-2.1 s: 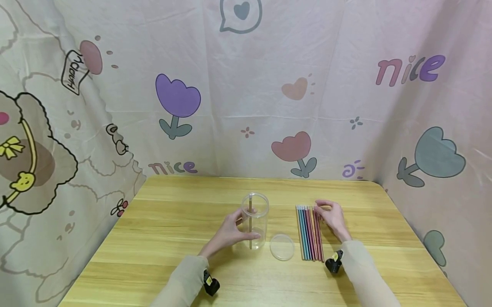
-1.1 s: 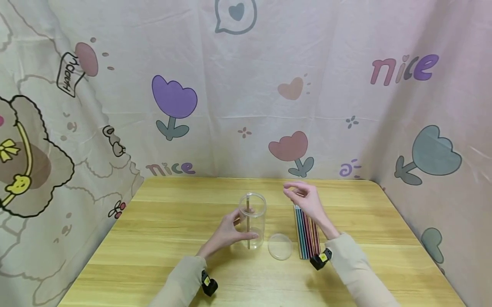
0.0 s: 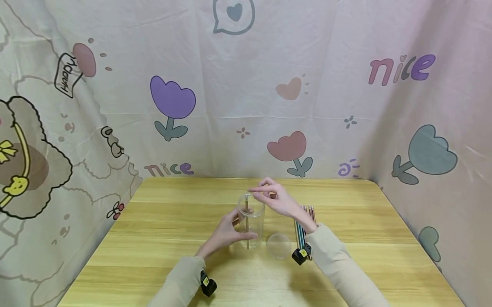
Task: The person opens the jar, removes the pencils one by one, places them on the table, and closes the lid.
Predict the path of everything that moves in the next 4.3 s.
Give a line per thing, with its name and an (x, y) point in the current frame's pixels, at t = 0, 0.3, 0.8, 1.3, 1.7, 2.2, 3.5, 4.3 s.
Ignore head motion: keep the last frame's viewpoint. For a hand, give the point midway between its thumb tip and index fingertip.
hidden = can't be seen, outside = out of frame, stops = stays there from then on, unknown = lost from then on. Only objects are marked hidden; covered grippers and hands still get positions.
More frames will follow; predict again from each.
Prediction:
yellow pencil: (248, 223) (247, 222) (247, 223) (250, 223) (250, 224) (251, 223) (257, 205) (277, 196)
right hand: (247, 196) (245, 197) (245, 200) (246, 202) (246, 205) (245, 206) (268, 187) (301, 178)

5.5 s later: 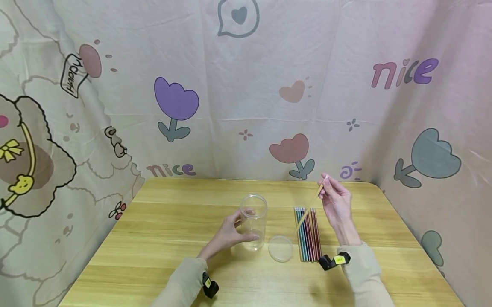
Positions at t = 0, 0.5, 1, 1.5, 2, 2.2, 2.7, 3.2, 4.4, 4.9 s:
yellow pencil: (311, 205) (315, 219) (321, 224) (324, 228) (324, 230) (324, 231) (324, 232) stops
right hand: (322, 178) (316, 184) (315, 188) (317, 196) (317, 201) (317, 203) (317, 208) (316, 210) (314, 213) (314, 214)

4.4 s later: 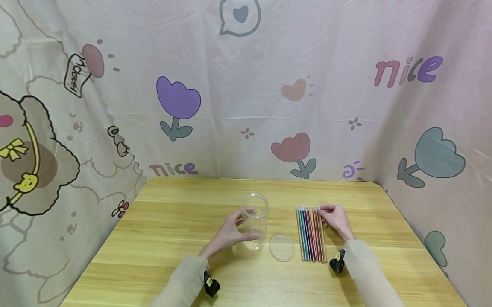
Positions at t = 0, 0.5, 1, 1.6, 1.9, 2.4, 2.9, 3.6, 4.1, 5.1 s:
round translucent jar lid: (282, 247) (282, 247) (282, 247) (282, 247) (282, 247) (282, 247) (282, 247) (282, 247) (284, 236) (285, 203)
right hand: (316, 213) (316, 214) (315, 213) (315, 212) (306, 212) (286, 241) (280, 250) (278, 252) (280, 239) (280, 206)

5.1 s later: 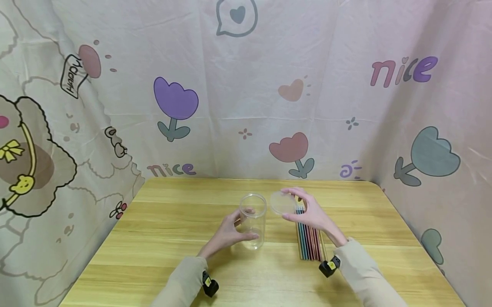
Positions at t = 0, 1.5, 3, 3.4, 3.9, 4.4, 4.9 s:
round translucent jar lid: (283, 203) (255, 202) stops
right hand: (278, 205) (252, 204) (247, 204) stops

